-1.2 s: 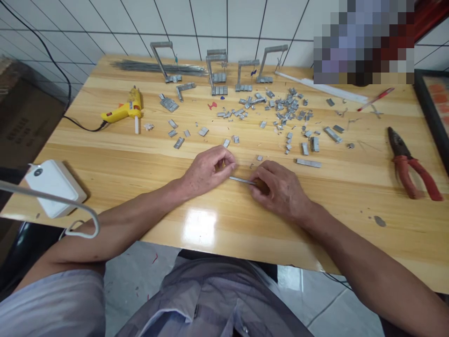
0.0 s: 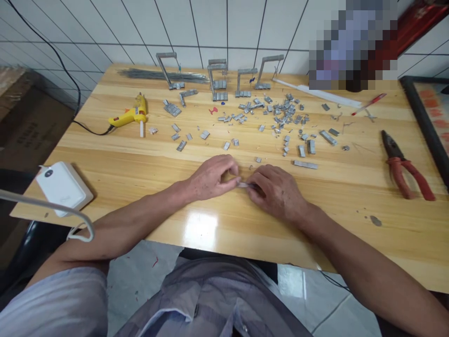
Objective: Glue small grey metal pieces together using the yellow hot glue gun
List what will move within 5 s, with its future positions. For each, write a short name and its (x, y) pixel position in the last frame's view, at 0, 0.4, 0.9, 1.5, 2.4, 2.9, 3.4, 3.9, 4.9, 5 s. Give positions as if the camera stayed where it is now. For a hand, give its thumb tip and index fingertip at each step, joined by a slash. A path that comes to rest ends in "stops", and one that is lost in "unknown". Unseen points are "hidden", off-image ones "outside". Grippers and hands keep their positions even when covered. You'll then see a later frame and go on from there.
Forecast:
long grey staple strip: (248, 185) (283, 150) (281, 151) (250, 185) (247, 189) stops
small grey staple piece: (258, 160) (258, 160) (258, 160) (258, 160) (258, 160) (258, 160) (230, 164) (230, 172) (248, 176) (250, 177)
left hand: (240, 178)/(236, 178) (247, 163)/(243, 164) (256, 157)/(256, 158) (224, 178)/(231, 179) (230, 171)/(228, 174) (223, 153)/(225, 153) (226, 166)/(229, 168) (231, 172)/(227, 172) (256, 186)/(245, 178) (258, 184)/(245, 178)
right hand: (250, 185)/(250, 186) (282, 151)/(283, 155) (279, 153)/(281, 156) (253, 184)/(252, 185) (251, 188)/(249, 190) (251, 188)/(250, 190) (252, 188)/(250, 190) (252, 188)/(249, 188) (252, 178)/(248, 182) (251, 178)/(249, 182)

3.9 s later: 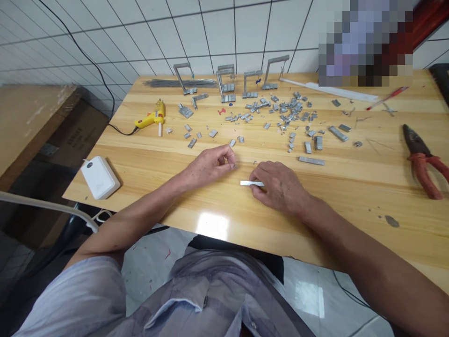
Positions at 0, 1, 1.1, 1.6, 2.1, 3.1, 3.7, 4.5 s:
small grey staple piece: (234, 166) (250, 169) (252, 170) (245, 167) (240, 162) (245, 163) (239, 141) (235, 141)
left hand: (235, 166)/(231, 166) (256, 177)/(247, 171) (257, 175)/(247, 171) (249, 162)/(242, 165) (241, 156)/(240, 159) (243, 159)/(240, 163) (234, 148)/(237, 145) (226, 139)/(232, 137)
right hand: (256, 183)/(253, 183) (254, 171)/(252, 176) (253, 171)/(252, 176) (259, 164)/(257, 169) (263, 158)/(260, 156) (254, 166)/(257, 173) (276, 136)/(274, 126) (253, 153)/(254, 159)

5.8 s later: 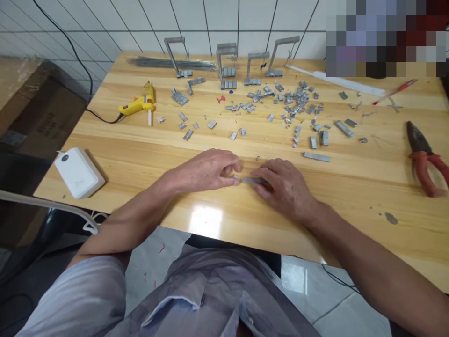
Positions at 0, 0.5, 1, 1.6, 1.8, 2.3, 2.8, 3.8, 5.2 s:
long grey staple strip: (255, 181) (257, 177) (258, 177) (256, 175) (257, 175) (259, 176) (260, 177) (258, 176) (268, 165)
left hand: (236, 178)/(234, 174) (233, 174)/(237, 172) (239, 171)/(238, 173) (242, 174)/(241, 175) (243, 174)/(243, 174) (244, 177)/(246, 172) (244, 174)/(245, 174) (243, 178)/(245, 173) (130, 77)/(130, 86)
right hand: (254, 180)/(252, 176) (255, 177)/(254, 176) (254, 177)/(256, 177) (256, 176)/(254, 175) (255, 176)/(253, 175) (280, 161)/(271, 159) (281, 159)/(274, 159) (255, 176)/(253, 175) (269, 167)/(265, 158)

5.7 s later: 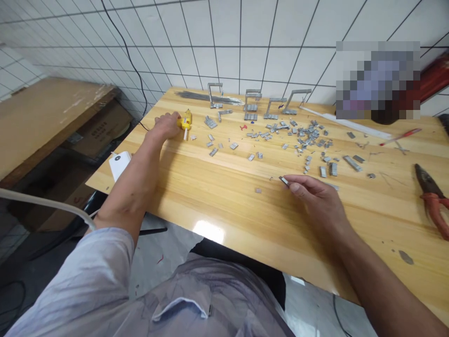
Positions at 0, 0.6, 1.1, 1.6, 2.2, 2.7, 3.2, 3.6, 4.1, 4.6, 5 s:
yellow hot glue gun: (184, 123) (216, 122) (233, 161) (234, 170) (237, 176) (233, 172) (232, 175) stops
long grey staple strip: (287, 183) (291, 184) (296, 178) (273, 191) (275, 193) (282, 174) (275, 178) (273, 180) stops
left hand: (192, 126)/(183, 122) (219, 130)/(209, 134) (236, 170)/(228, 169) (237, 177)/(235, 175) (237, 179)/(239, 178) (238, 177)/(229, 180) (241, 183)/(234, 183) (240, 185)/(232, 183) (238, 185)/(232, 181) (240, 184)/(234, 181) (240, 185)/(232, 184)
right hand: (287, 183)/(283, 179) (290, 181)/(283, 179) (296, 177)/(290, 169) (276, 189)/(268, 184) (273, 192)/(272, 193) (284, 175)/(277, 173) (276, 179)/(271, 176) (274, 180)/(270, 178) stops

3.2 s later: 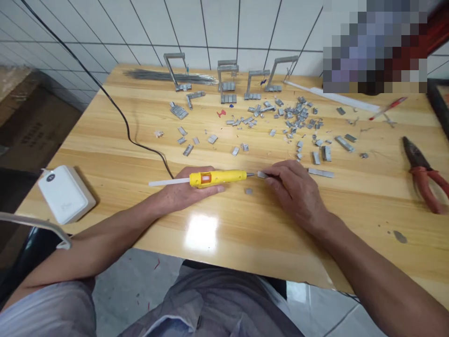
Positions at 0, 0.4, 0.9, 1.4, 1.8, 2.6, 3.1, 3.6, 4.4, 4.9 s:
yellow hot glue gun: (214, 178) (211, 177) (210, 176) (209, 176) (212, 178) (203, 163) (205, 167) (210, 168) stops
left hand: (226, 188)/(218, 188) (225, 189)/(216, 186) (224, 191)/(215, 184) (225, 189)/(218, 183) (226, 189)/(216, 188) (216, 175)/(209, 175) (221, 184)/(214, 177) (218, 186)/(216, 183) (220, 190)/(214, 187) (220, 189)/(208, 188)

